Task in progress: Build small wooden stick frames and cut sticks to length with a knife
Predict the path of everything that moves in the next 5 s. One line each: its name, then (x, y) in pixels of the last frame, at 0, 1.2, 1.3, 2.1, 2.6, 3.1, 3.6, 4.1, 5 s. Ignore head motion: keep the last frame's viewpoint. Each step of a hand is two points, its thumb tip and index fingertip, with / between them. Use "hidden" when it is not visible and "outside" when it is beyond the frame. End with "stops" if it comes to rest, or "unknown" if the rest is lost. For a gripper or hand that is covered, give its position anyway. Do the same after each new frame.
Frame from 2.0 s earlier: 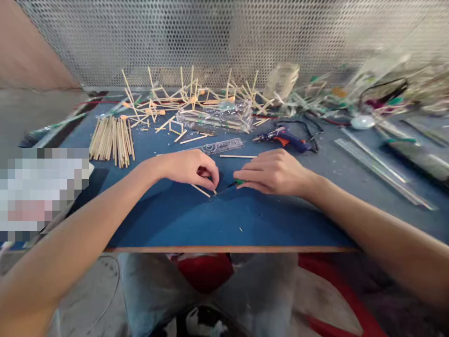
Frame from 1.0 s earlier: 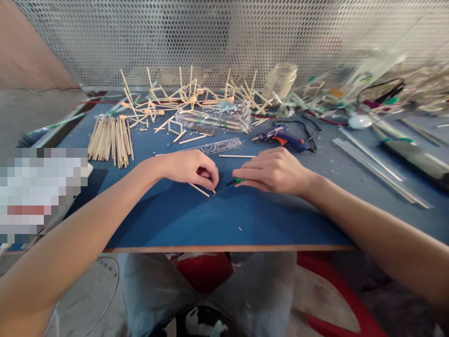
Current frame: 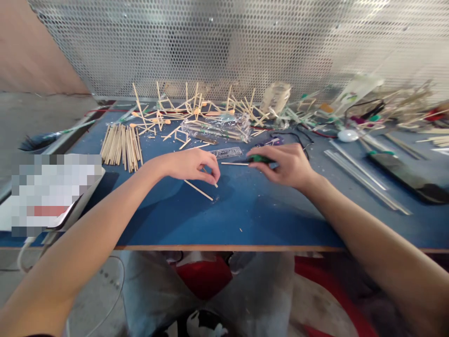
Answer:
green-handled knife: (257, 159) (253, 134) stops
thin wooden stick: (199, 190) (199, 190) (199, 190) (195, 152) (197, 160) (202, 150) (208, 159) (208, 159) (219, 167)
thin wooden stick: (236, 164) (236, 164) (238, 166) (221, 137) (211, 144) (213, 150) (209, 157) (209, 158) (221, 166)
short wooden stick piece: (213, 181) hidden hidden hidden hidden (208, 153) (200, 161) (198, 160) hidden
left hand: (217, 184)/(215, 185) (200, 179)/(194, 178) (198, 187)/(194, 182) (207, 142)/(202, 134) (216, 152)/(205, 145) (203, 131)/(201, 132) (211, 146)/(206, 142) (212, 146)/(208, 138) (169, 122)/(171, 120)
right hand: (250, 166)/(248, 158) (233, 169)/(234, 162) (233, 172)/(235, 168) (220, 132)/(217, 137) (209, 137)/(208, 143) (211, 142)/(211, 144) (207, 152)/(207, 154) (206, 154)/(209, 158) (208, 152)/(214, 161)

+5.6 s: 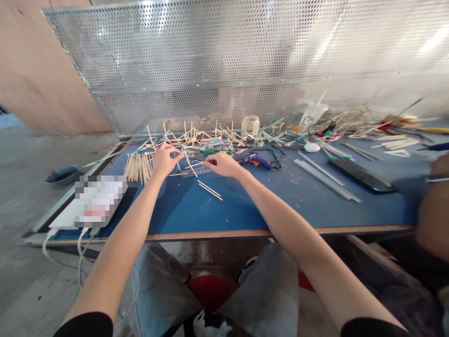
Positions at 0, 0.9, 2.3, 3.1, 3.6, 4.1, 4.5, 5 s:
blue hot glue gun: (257, 161) (257, 161) hidden (231, 152) (227, 156) stops
small wooden stick frame: (187, 160) (195, 154) (188, 154) (188, 155) (191, 158) stops
left hand: (183, 156)/(181, 155) (187, 146)/(189, 146) (188, 149)/(189, 147) (193, 151)/(194, 153) (198, 155)/(199, 157) stops
right hand: (204, 164)/(205, 168) (200, 153)/(199, 162) unknown

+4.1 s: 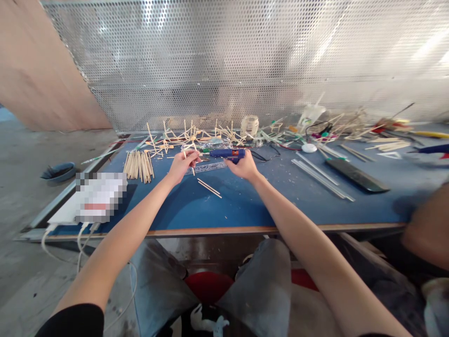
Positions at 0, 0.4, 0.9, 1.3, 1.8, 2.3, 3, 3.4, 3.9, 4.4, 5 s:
blue hot glue gun: (228, 154) (229, 154) (228, 154) (228, 154) (228, 154) (228, 153) (228, 154) (228, 155) (228, 155) (228, 153) (251, 136)
right hand: (224, 161)/(225, 160) (225, 161)/(226, 160) (225, 160)/(226, 161) (225, 161)/(227, 161) (225, 161)/(226, 160) (225, 161)/(226, 161) (225, 162)/(227, 161) (224, 162)/(228, 163) (225, 162)/(228, 163) (226, 160)/(227, 161) (241, 146)/(243, 153)

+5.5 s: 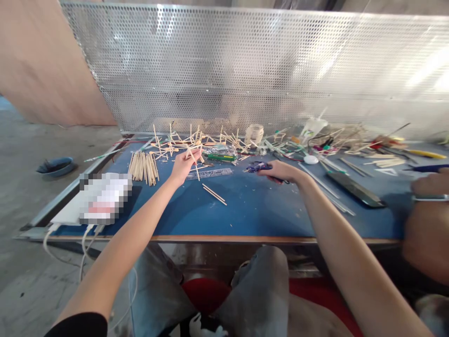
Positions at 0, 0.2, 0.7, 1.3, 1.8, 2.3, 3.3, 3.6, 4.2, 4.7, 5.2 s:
thin wooden stick: (215, 193) (215, 193) (215, 193) (218, 190) (218, 175) (213, 179) stops
small wooden stick frame: (194, 159) (195, 158) (195, 158) (195, 157) (196, 158) (200, 162) (203, 163) stops
left hand: (201, 154)/(203, 151) (202, 156)/(203, 153) (201, 155)/(198, 151) (200, 154)/(196, 150) (202, 154)/(197, 146) (205, 156)/(202, 146) (209, 159)/(205, 148) (209, 160)/(206, 150) stops
right hand: (256, 174)/(266, 178) (257, 171)/(265, 171) (215, 187)/(220, 187) (203, 184)/(206, 179) (210, 167)/(207, 163) (208, 172)/(208, 173) (209, 174)/(209, 174) (209, 173)/(209, 174) (209, 174)/(209, 174) (209, 174)/(209, 174) (217, 170)/(217, 171)

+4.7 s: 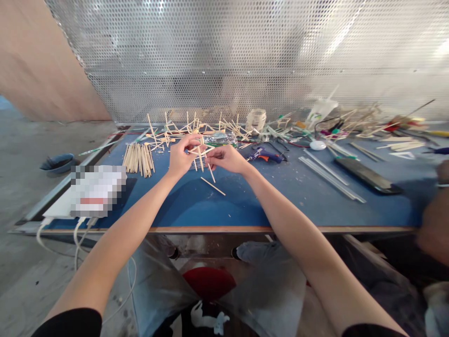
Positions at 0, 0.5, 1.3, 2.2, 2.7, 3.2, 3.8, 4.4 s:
thin wooden stick: (213, 186) (213, 186) (213, 186) (212, 186) (201, 173) (200, 169) (205, 171) (205, 171)
small wooden stick frame: (200, 153) (201, 153) (206, 151) (214, 151) (212, 152) (212, 151) (209, 152) (207, 153)
left hand: (206, 148)/(202, 138) (207, 148)/(200, 135) (211, 147)/(198, 141) (207, 183)/(205, 184) (202, 169)/(201, 170) (207, 163)/(205, 164) (211, 166)/(210, 168) (210, 167)/(208, 168)
right hand: (205, 162)/(205, 163) (213, 158)/(214, 160) (207, 140)/(207, 142) (215, 138)/(214, 141) (213, 138)/(211, 142) (213, 139)/(211, 142) (212, 139)/(208, 143) (210, 141)/(207, 144)

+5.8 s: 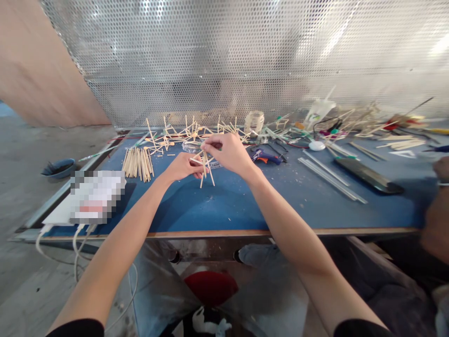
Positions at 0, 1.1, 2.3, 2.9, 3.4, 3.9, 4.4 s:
left hand: (207, 169)/(204, 170) (207, 170)/(205, 171) (205, 157)/(205, 156) stops
right hand: (204, 146)/(201, 149) (206, 146)/(202, 150) (206, 146)/(201, 150) (215, 132)/(210, 141) (216, 166)/(210, 167) (204, 170)/(206, 175) (203, 168)/(205, 173)

